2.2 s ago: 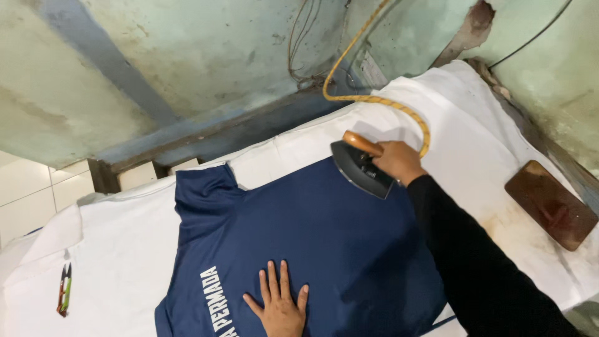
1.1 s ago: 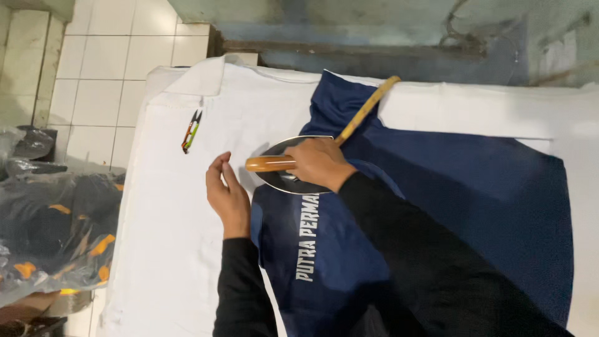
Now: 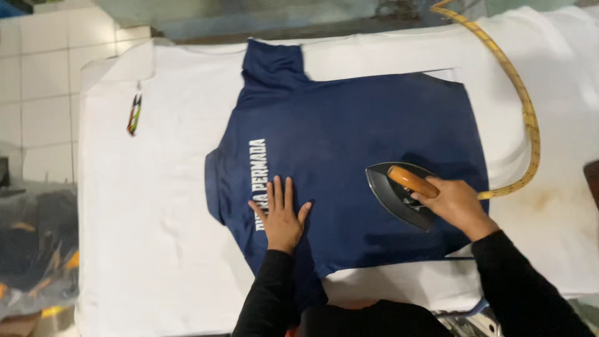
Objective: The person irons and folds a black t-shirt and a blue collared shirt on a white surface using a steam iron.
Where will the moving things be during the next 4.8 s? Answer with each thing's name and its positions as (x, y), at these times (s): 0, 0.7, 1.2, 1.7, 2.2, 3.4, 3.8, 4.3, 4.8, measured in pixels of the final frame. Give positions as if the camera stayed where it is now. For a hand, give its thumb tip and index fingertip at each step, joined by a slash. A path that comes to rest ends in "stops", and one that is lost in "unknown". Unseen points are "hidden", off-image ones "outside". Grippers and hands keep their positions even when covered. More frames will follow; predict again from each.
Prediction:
steam iron with wooden handle: (402, 192) (228, 170) (313, 218) (267, 235) (480, 212) (353, 259) (387, 246) (539, 215) (550, 229)
navy blue collared shirt: (346, 173) (330, 166) (333, 177) (348, 176) (348, 176) (357, 176) (352, 172) (326, 165) (326, 165)
left hand: (309, 208)/(287, 184) (220, 215)/(210, 213) (239, 246)/(234, 247) (239, 274)/(237, 274) (293, 253)/(283, 243) (306, 321)/(310, 308) (305, 329)/(308, 314) (481, 259)/(497, 235) (549, 233)/(585, 211)
right hand: (416, 200)/(427, 187) (221, 173)/(232, 165) (316, 229)/(320, 215) (280, 252)/(272, 240) (487, 220)/(495, 209) (370, 280)/(368, 276) (397, 267)/(404, 262) (577, 217)/(560, 228) (565, 223)/(581, 188)

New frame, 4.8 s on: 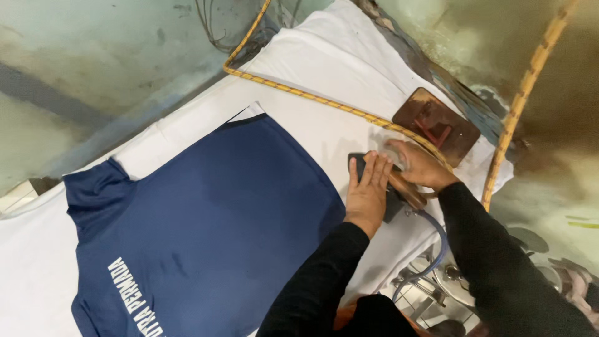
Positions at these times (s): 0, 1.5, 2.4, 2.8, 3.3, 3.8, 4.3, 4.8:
navy blue collared shirt: (206, 234) (220, 214) (228, 212) (227, 202) (225, 202) (222, 214) (221, 210) (226, 211)
left hand: (381, 198)/(391, 167) outside outside/(158, 328) outside/(159, 321) (168, 291)/(142, 275) (131, 294)/(146, 290) (168, 292)/(146, 277) (90, 288)/(77, 281)
right hand: (389, 182)/(384, 147) (329, 200)/(327, 202) (285, 212)/(280, 191) (172, 249)/(173, 239) (172, 252)/(164, 237) (188, 309)/(162, 308) (188, 288)/(169, 270) (265, 176)/(261, 169)

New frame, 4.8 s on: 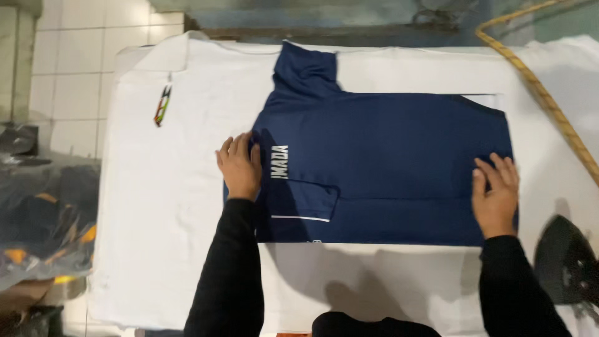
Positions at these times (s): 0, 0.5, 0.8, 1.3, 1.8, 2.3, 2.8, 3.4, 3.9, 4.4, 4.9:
navy blue collared shirt: (374, 168) (379, 170) (375, 185) (372, 190) (373, 190) (373, 186) (380, 191) (366, 200) (367, 201) (378, 196) (364, 199)
left hand: (262, 154)/(255, 141) (259, 148)/(260, 131) (249, 149)/(258, 146) (248, 147)/(258, 150) (252, 149)/(260, 146) (392, 197)/(390, 162) (377, 185)/(373, 159) (266, 194)/(288, 197) (284, 197)/(269, 175) (369, 187)/(362, 158) (488, 215)/(479, 179)
right hand: (479, 176)/(477, 165) (476, 117)/(461, 102) (505, 170)/(483, 152) (357, 131)/(367, 118) (362, 240)/(352, 230) (500, 196)/(499, 191) (474, 174)/(489, 153) (332, 220)/(327, 214) (334, 209)/(328, 185) (490, 202)/(503, 193) (485, 207)/(498, 207)

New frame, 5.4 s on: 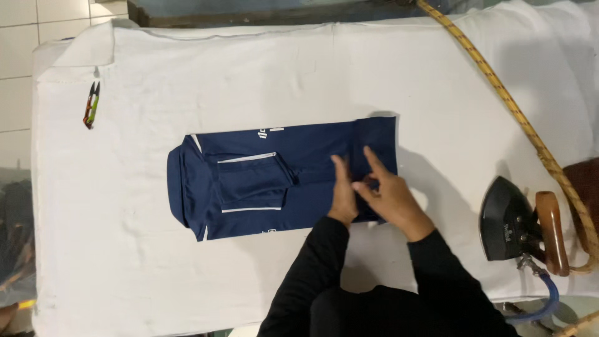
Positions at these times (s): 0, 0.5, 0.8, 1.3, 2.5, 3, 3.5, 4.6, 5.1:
navy blue collared shirt: (290, 178) (286, 182) (284, 180) (279, 178) (248, 178) (255, 183) (237, 178) (370, 182) (371, 180)
left hand: (333, 156)/(352, 148) (321, 157)/(332, 153) (381, 201)/(365, 168) (382, 218)/(378, 187) (172, 235)/(169, 230) (205, 226)/(189, 224) (184, 249)/(157, 214) (380, 170)/(377, 144) (358, 203)/(350, 202)
right hand: (359, 184)/(370, 147) (356, 162)/(360, 138) (392, 177)/(399, 167) (390, 197)/(392, 194) (209, 145)/(203, 134) (199, 160)/(195, 147) (252, 159)/(242, 135) (388, 175)/(392, 151) (398, 201)/(404, 195)

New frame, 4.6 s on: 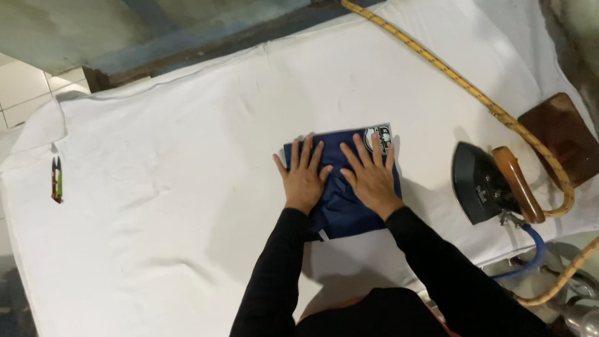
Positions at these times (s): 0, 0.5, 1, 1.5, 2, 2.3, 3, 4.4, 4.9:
steam iron with wooden handle: (494, 183) (494, 183) (494, 183) (494, 183) (494, 183) (494, 183) (494, 183) (351, 169) (336, 162)
left hand: (337, 172)/(328, 149) (326, 209)/(319, 209) (328, 220)/(318, 218) (336, 214)/(333, 204) (305, 176)/(309, 167) (302, 171)/(304, 167) (351, 189)/(331, 156) (325, 242)/(307, 220) (306, 237)/(302, 232)
right hand: (344, 176)/(341, 152) (363, 197)/(367, 190) (353, 213)/(361, 212) (352, 205)/(349, 198) (348, 206)/(340, 198) (323, 198)/(329, 168) (372, 205)/(377, 178) (368, 172)/(365, 151) (353, 174)/(353, 167)

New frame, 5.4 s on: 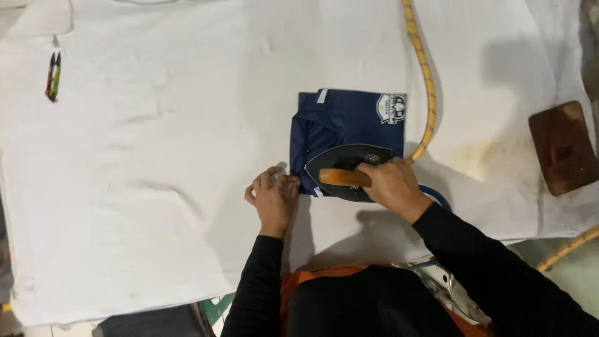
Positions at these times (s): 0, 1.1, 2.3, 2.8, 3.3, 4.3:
steam iron with wooden handle: (346, 173) (590, 148) outside hidden hidden hidden
navy blue collared shirt: (348, 139) (370, 141) (370, 141) (341, 149) (240, 206) outside
left hand: (296, 190)/(292, 188) (380, 188)/(374, 158) (379, 152)/(378, 126) (316, 193)/(299, 194) (208, 314)/(190, 313) outside
right hand: (365, 184)/(365, 181) (587, 162)/outside (577, 114)/(571, 106) (317, 113)/(316, 99) (319, 147)/(324, 138) (130, 320)/(115, 308)

